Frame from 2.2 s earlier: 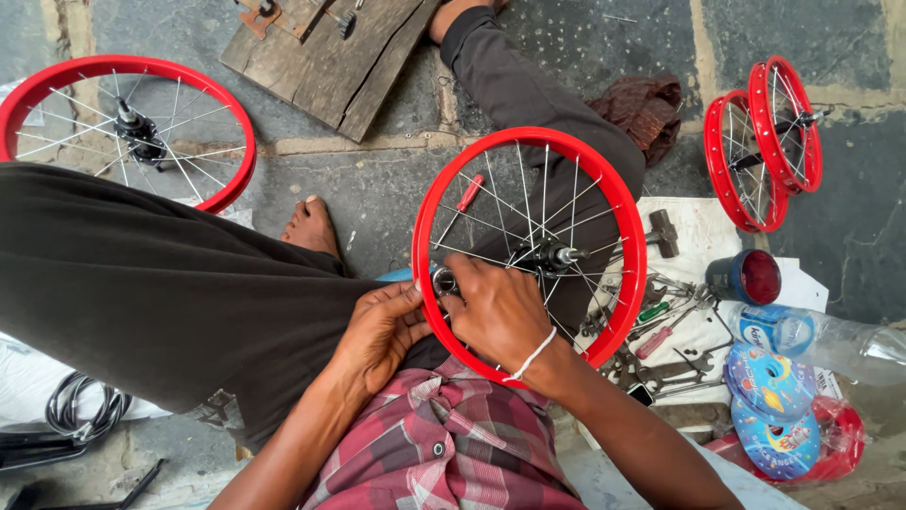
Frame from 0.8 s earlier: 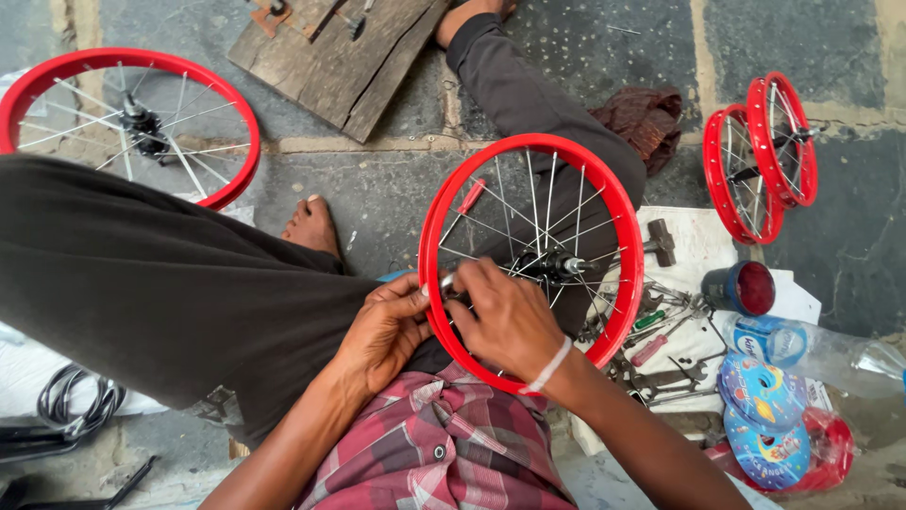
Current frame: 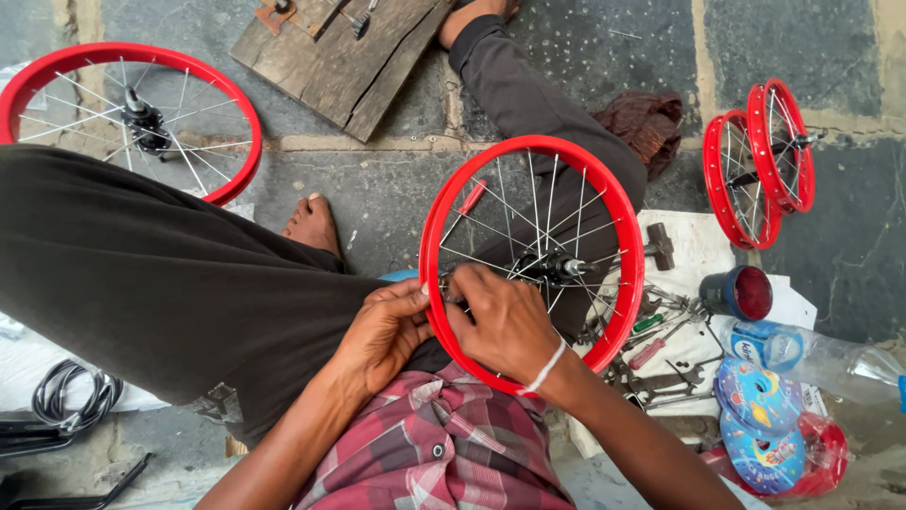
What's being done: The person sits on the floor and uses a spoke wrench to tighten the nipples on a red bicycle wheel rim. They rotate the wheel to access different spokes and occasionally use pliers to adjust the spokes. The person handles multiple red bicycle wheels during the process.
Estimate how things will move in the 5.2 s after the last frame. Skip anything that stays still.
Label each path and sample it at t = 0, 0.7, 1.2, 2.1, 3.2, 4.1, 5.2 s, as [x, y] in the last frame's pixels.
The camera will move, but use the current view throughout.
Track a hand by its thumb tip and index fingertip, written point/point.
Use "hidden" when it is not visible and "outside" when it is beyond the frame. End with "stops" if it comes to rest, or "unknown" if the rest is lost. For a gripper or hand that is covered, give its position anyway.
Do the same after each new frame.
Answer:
round metal spoke wrench: [450, 286] [493, 292] [456, 293] [462, 292] [458, 264] [445, 273] [438, 271]
left hand: [428, 291]/[439, 286] [433, 281]/[436, 283] [430, 288]/[445, 288] [435, 285]/[448, 286] [419, 271]/[425, 258] [415, 274]/[427, 267] [410, 272]/[423, 266]
right hand: [452, 300]/[462, 280] [487, 307]/[496, 282] [464, 308]/[463, 285] [464, 312]/[470, 282] [455, 278]/[459, 255] [449, 283]/[449, 252] [445, 285]/[448, 257]

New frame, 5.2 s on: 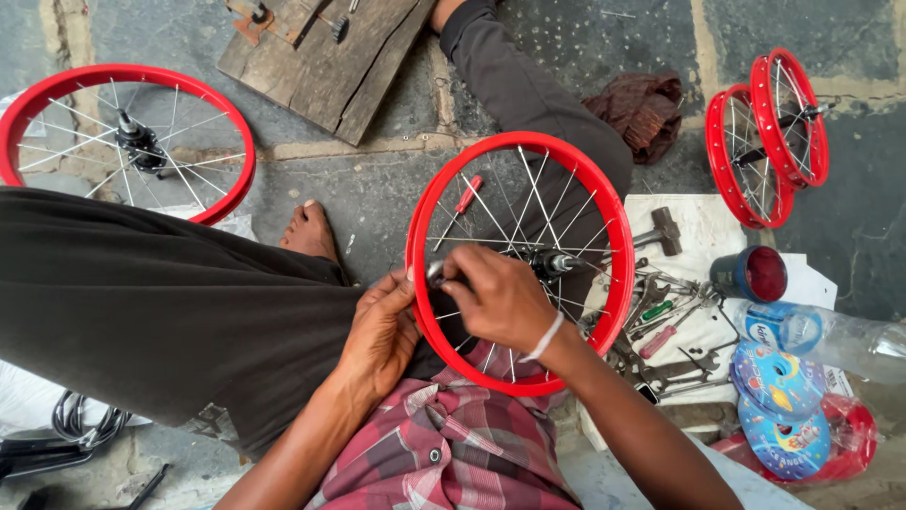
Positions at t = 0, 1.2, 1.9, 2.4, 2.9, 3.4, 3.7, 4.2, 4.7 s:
round metal spoke wrench: [437, 273] [441, 275] [462, 263] [446, 268] [453, 272] [447, 269] [446, 268] [459, 275] [453, 268]
left hand: [411, 275]/[424, 269] [415, 275]/[427, 273] [416, 236]/[431, 251] [419, 260]/[434, 267] [423, 262]/[439, 264] [422, 259]/[439, 262] [416, 253]/[432, 255] [424, 266]/[430, 270] [425, 269]/[439, 269]
right hand: [446, 287]/[448, 260] [453, 290]/[451, 271] [459, 280]/[468, 261] [455, 281]/[452, 257] [456, 280]/[457, 251] [455, 290]/[455, 267] [450, 293]/[447, 254] [454, 286]/[461, 259] [457, 275]/[457, 252]

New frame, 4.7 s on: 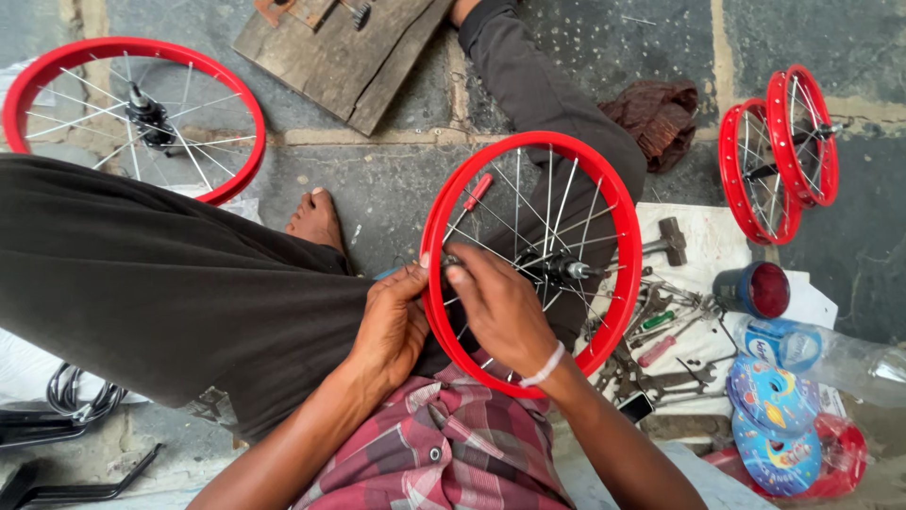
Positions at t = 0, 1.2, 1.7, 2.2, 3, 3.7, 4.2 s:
round metal spoke wrench: [452, 262] [453, 264] [453, 265] [456, 270] [454, 269] [455, 260] [477, 275]
left hand: [422, 263]/[436, 263] [425, 264]/[438, 263] [426, 265]/[437, 265] [426, 267]/[439, 267] [426, 270]/[439, 266] [424, 192]/[439, 214] [419, 272]/[427, 275]
right hand: [455, 270]/[455, 246] [456, 278]/[462, 262] [454, 277]/[467, 254] [451, 278]/[460, 249] [453, 289]/[456, 257] [450, 274]/[459, 259] [477, 293]/[487, 264]

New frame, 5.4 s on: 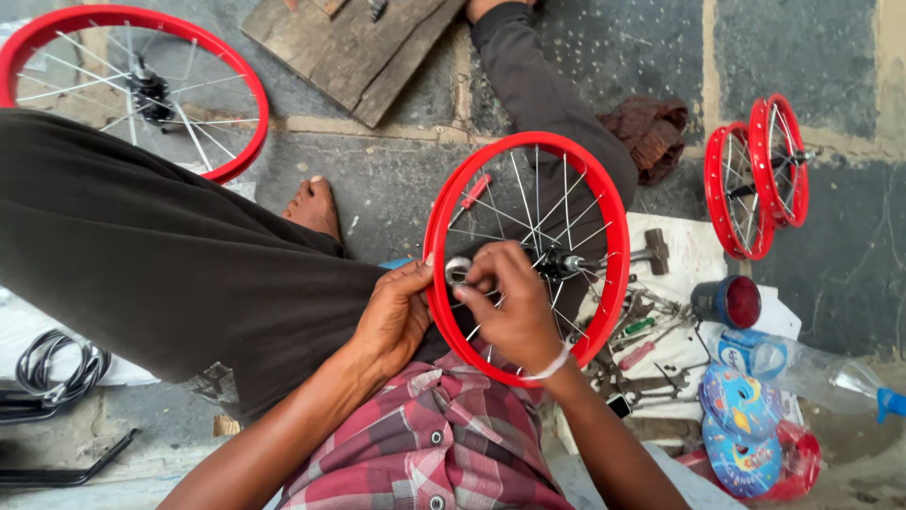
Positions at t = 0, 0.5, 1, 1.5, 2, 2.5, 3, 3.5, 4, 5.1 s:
round metal spoke wrench: [459, 272] [455, 274] [454, 283] [450, 255] [448, 255] [445, 255] [447, 258] [445, 260] [445, 261] [461, 263]
left hand: [429, 262]/[444, 262] [428, 265]/[445, 264] [418, 232]/[431, 229] [416, 253]/[428, 254] [416, 258]/[430, 250] [416, 256]/[423, 249] [416, 254]/[428, 252] [414, 256]/[427, 252] [416, 263]/[428, 254] [429, 228]/[444, 243]
right hand: [459, 291]/[465, 261] [462, 295]/[460, 259] [444, 287]/[459, 274] [450, 268]/[453, 234] [454, 281]/[454, 243] [453, 272]/[457, 248] [449, 266]/[453, 240] [448, 274]/[450, 243] [453, 274]/[454, 257] [457, 272]/[465, 260]

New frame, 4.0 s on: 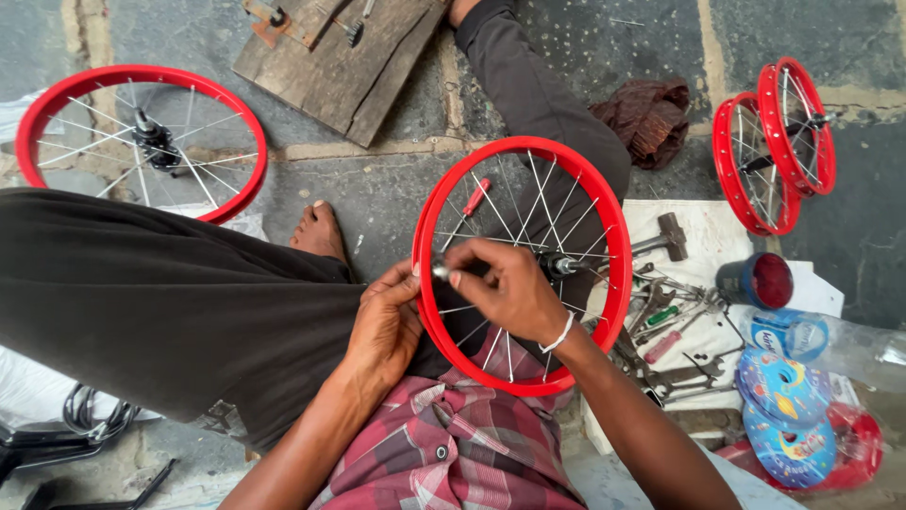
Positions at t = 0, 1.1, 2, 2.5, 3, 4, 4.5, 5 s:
round metal spoke wrench: [442, 271] [458, 271] [459, 261] [464, 260] [459, 262] [456, 278] [452, 280] [460, 277]
left hand: [417, 274]/[428, 264] [425, 238]/[442, 252] [430, 256]/[447, 256] [434, 254]/[451, 256] [431, 255]/[445, 258] [429, 226]/[439, 243] [423, 277]/[431, 266] [429, 279]/[442, 281]
right hand: [451, 282]/[451, 265] [453, 280]/[461, 267] [461, 277]/[464, 247] [464, 273]/[467, 242] [461, 275]/[466, 254] [456, 288]/[461, 271] [456, 290]/[457, 268] [461, 289]/[468, 269]

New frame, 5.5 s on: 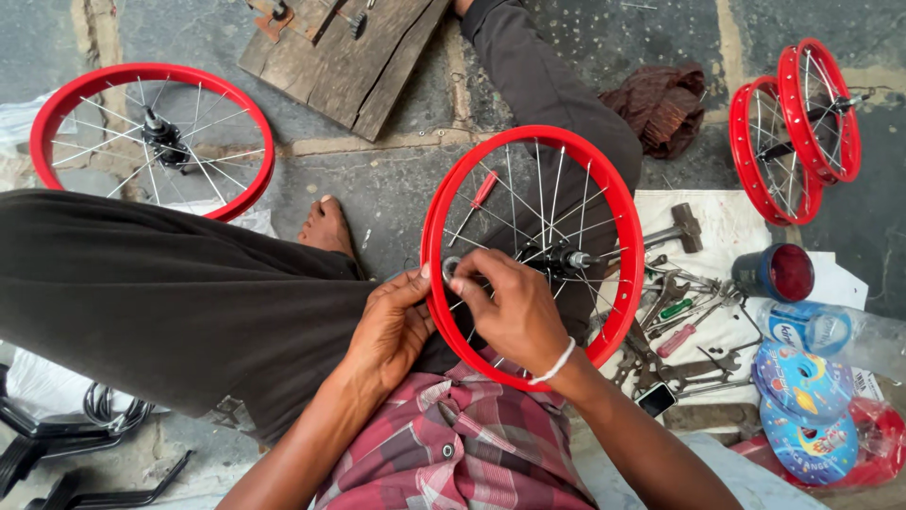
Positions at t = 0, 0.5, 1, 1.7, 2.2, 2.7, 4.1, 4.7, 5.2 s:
left hand: [423, 272]/[436, 273] [424, 274]/[438, 273] [429, 274]/[442, 273] [430, 278]/[442, 274] [430, 275]/[444, 270] [429, 273]/[443, 268] [436, 268]/[451, 262] [437, 267]/[450, 259] [435, 265]/[448, 266]

